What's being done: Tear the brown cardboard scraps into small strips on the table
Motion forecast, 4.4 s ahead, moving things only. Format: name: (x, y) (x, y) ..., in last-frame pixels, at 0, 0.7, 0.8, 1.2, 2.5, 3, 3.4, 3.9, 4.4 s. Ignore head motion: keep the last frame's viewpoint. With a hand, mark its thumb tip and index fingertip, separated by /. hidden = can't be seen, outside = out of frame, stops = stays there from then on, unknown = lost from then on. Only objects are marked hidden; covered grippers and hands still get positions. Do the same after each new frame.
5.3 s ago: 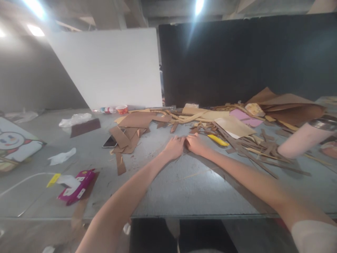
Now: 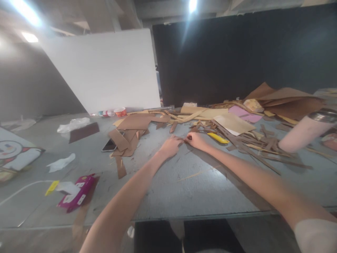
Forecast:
left hand: (176, 145)/(185, 145) (176, 145)/(183, 144) (176, 143)/(183, 140) (179, 142)/(179, 141) (180, 143)/(186, 141) stops
right hand: (184, 139)/(187, 141) (188, 138)/(193, 145) (188, 139)/(193, 145) (186, 141)/(189, 144) (187, 141)/(186, 143) (187, 142)/(186, 143) (185, 138)/(188, 140) stops

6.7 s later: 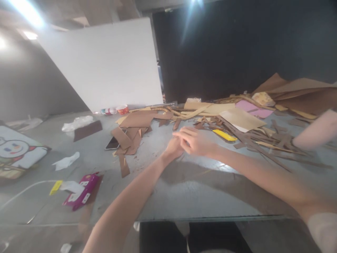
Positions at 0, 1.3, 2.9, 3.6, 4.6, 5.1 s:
small brown cardboard piece: hidden (188, 138) (187, 138) (184, 138) (183, 135) (182, 135)
left hand: (182, 142)/(186, 138) (182, 144)/(188, 145) (179, 144)/(186, 142) (179, 141)/(185, 139) (182, 135)/(183, 138) (183, 134)/(183, 138)
right hand: (181, 139)/(171, 135) (187, 135)/(189, 137) (191, 141)/(190, 144) (186, 138)/(187, 140) (186, 133)/(185, 133) (185, 134)/(184, 134)

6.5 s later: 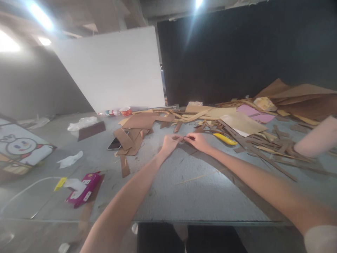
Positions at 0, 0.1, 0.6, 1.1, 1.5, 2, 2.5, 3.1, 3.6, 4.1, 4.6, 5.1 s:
small brown cardboard piece: (182, 139) (182, 139) (184, 138) (183, 139) (184, 137) (188, 137) (192, 134) stops
short brown cardboard strip: (177, 127) (177, 127) (177, 127) (177, 127) (177, 127) (178, 127) (180, 129) (183, 131) (185, 133) stops
left hand: (184, 137)/(183, 139) (184, 137)/(183, 140) (184, 136)/(183, 139) (184, 137)/(184, 140) (179, 136)/(183, 137) (180, 138)/(183, 128) (180, 137)/(178, 133) (179, 137)/(184, 131) stops
right hand: (183, 138)/(185, 142) (184, 138)/(186, 142) (183, 137)/(187, 144) (183, 138)/(187, 144) (185, 136)/(188, 142) (186, 136)/(187, 141) (188, 135)/(193, 139) (191, 131)/(191, 130) (190, 132)/(190, 131) (190, 132)/(190, 131) (188, 132)/(188, 132) (189, 131)/(187, 133)

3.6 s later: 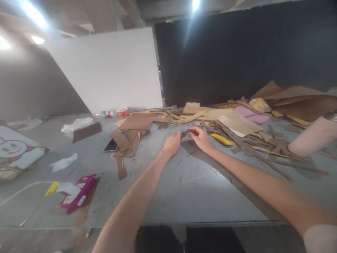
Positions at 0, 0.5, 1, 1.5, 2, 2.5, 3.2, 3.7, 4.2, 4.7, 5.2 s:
right hand: (188, 132)/(188, 132) (187, 133)/(188, 131) (186, 133)/(186, 133) (187, 132)/(185, 134) (187, 133)/(185, 134) (187, 133)/(185, 136) (185, 134)/(185, 134) (186, 132)/(188, 134) (186, 133)/(186, 136) stops

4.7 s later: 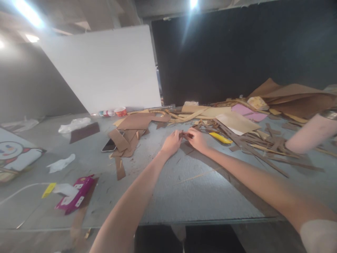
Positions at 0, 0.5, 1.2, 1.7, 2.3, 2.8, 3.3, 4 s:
left hand: (181, 138)/(181, 135) (181, 139)/(182, 136) (181, 135)/(183, 127) (181, 135)/(183, 130) stops

